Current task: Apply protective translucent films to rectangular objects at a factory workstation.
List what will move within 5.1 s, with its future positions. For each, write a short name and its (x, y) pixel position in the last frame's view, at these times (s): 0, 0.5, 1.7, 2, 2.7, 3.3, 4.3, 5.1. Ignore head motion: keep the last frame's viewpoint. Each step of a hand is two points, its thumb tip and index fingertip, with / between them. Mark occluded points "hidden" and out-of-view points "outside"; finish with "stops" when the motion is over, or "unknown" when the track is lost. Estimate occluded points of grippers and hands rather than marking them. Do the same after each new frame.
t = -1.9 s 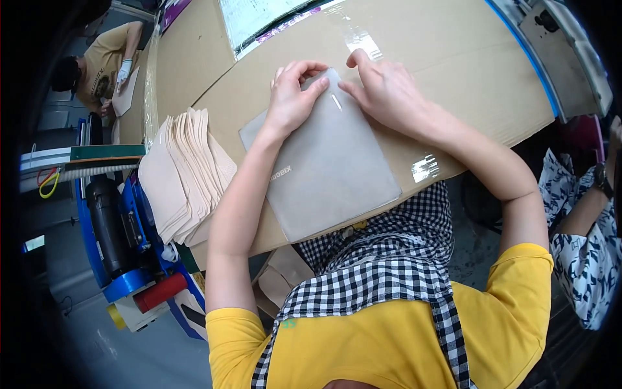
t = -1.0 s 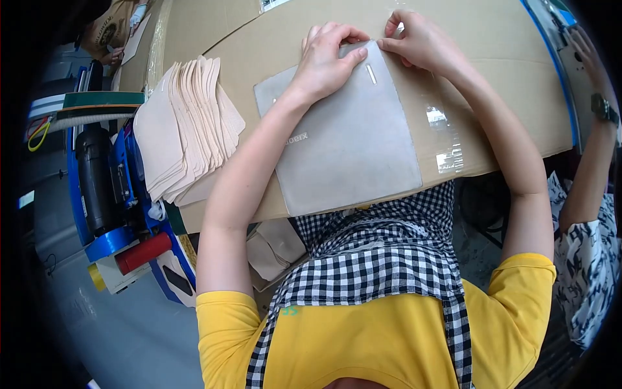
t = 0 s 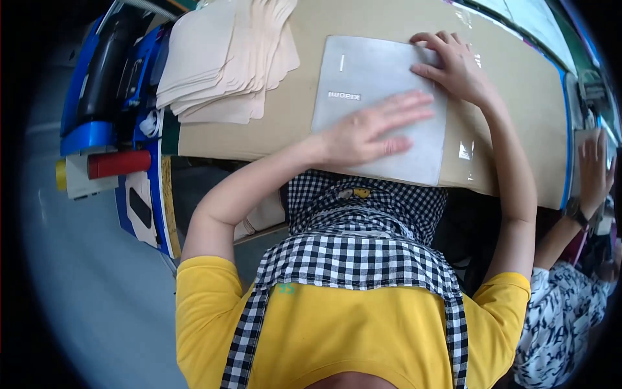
translucent plastic sheet: (381, 107) (429, 71) hidden hidden hidden hidden hidden hidden
beige fabric panel: hidden hidden (193, 46) (373, 95) (406, 111) (385, 103) stops
left hand: (413, 146)/(426, 106) (374, 106)/(383, 94) (231, 28)/(235, 34) (379, 90)/(383, 68) (376, 78)/(378, 47) (317, 138)/(316, 109) (329, 33)/(330, 32) (335, 35)/(335, 30)
right hand: (416, 67)/(419, 44) (492, 11)/(494, 2) (448, 69)/(435, 58) (446, 100)/(443, 87) (460, 51)/(453, 42) (435, 45)/(432, 43) (449, 56)/(445, 51) (459, 49)/(452, 40)

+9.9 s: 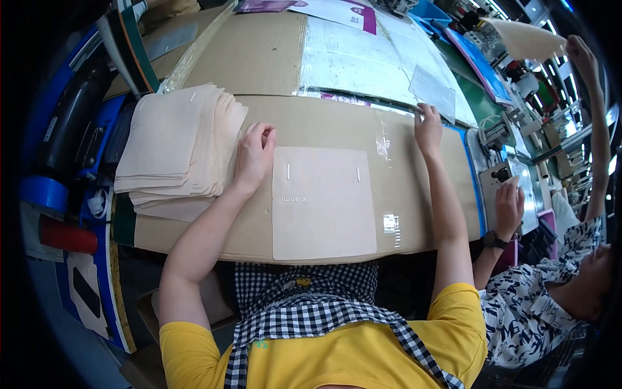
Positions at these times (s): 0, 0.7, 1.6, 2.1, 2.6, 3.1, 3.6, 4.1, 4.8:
translucent plastic sheet: (433, 93) (458, 75) (382, 169) (324, 223) (320, 200) (316, 186) (311, 181) (318, 185) (326, 200)
left hand: (273, 137)/(273, 135) (271, 127)/(276, 116) (291, 64)/(305, 68) (282, 167)/(282, 154) (280, 158)/(272, 147) (279, 173)/(273, 158) (278, 171)/(273, 156) (277, 172)/(270, 154) (284, 153)/(273, 125)
right hand: (416, 114)/(415, 106) (480, 104)/(483, 98) (356, 210)/(368, 181) (388, 201)/(394, 184) (378, 172)/(380, 162) (373, 187)/(376, 174) unknown

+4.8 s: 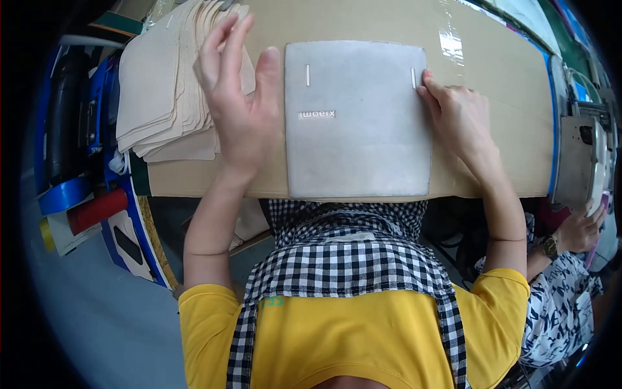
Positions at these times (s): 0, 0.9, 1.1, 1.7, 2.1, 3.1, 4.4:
translucent plastic sheet: (358, 119) (400, 62) outside hidden hidden hidden hidden
beige fabric panel: hidden (78, 158) (78, 158) (107, 120) (373, 137) (229, 176) hidden
scuffed gray translucent sheet: outside outside outside outside outside outside (373, 147)
left hand: (282, 53)/(257, 18) (347, 84)/(349, 65) outside (182, 53)/(184, 55) (360, 132)/(365, 96) (325, 68)/(322, 39) (304, 61)/(297, 42)
right hand: (422, 78)/(431, 82) outside (494, 0)/outside (353, 109)/(336, 84) (418, 141)/(421, 105) outside (465, 105)/(465, 86)

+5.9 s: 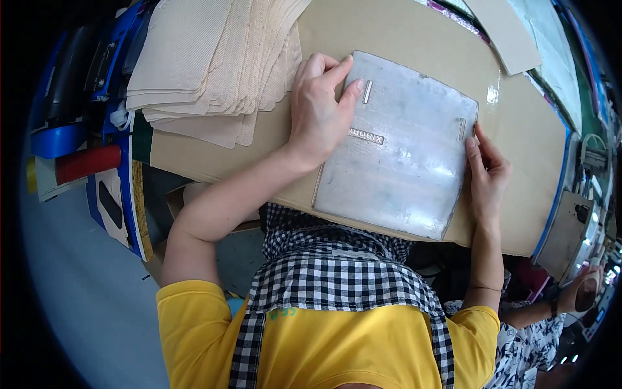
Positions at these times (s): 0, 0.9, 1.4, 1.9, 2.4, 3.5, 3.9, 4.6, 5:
scuffed gray translucent sheet: (400, 148) (394, 150) (394, 150) (430, 136) hidden hidden hidden hidden hidden
beige fabric panel: hidden hidden hidden (165, 46) (165, 46) (398, 156) (391, 151) stops
left hand: (359, 85)/(351, 69) (350, 85)/(347, 65) (416, 184)/(431, 138) (364, 158)/(365, 129) outside (378, 154)/(380, 121) (334, 86)/(342, 68) (346, 46)/(349, 45) (348, 38)/(353, 33)
right hand: (469, 140)/(476, 125) (464, 147)/(471, 130) (456, 127)/(472, 112) (485, 111)/(514, 87) (509, 139)/(538, 109) (445, 171)/(441, 140) (488, 159)/(487, 144) (471, 97)/(467, 87) (473, 97)/(470, 89)

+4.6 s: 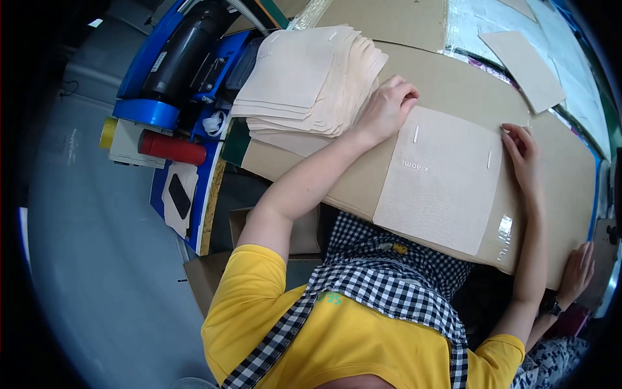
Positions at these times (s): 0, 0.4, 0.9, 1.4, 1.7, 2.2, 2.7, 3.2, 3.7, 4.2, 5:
translucent plastic sheet: hidden hidden hidden (522, 63) (528, 63) (524, 108) (446, 179) (443, 173) (444, 172) (446, 172) (448, 178)
left hand: (411, 98)/(414, 97) (413, 91)/(417, 87) (409, 95)/(413, 90) (415, 93)/(418, 88) (419, 89)/(420, 83) (456, 1)/(472, 19) (411, 108)/(408, 99) (406, 125)/(402, 109) (406, 128)/(402, 113) (409, 129)/(404, 109) (433, 117)/(422, 73)
right hand: (507, 137)/(504, 129) (508, 136)/(506, 130) (498, 138)/(498, 133) (505, 127)/(504, 124) (516, 64)/(517, 51) (590, 133)/(595, 107) (513, 174)/(517, 158) (499, 173)/(505, 161) (497, 174)/(503, 162) (499, 173)/(505, 163) (493, 170)/(502, 161)

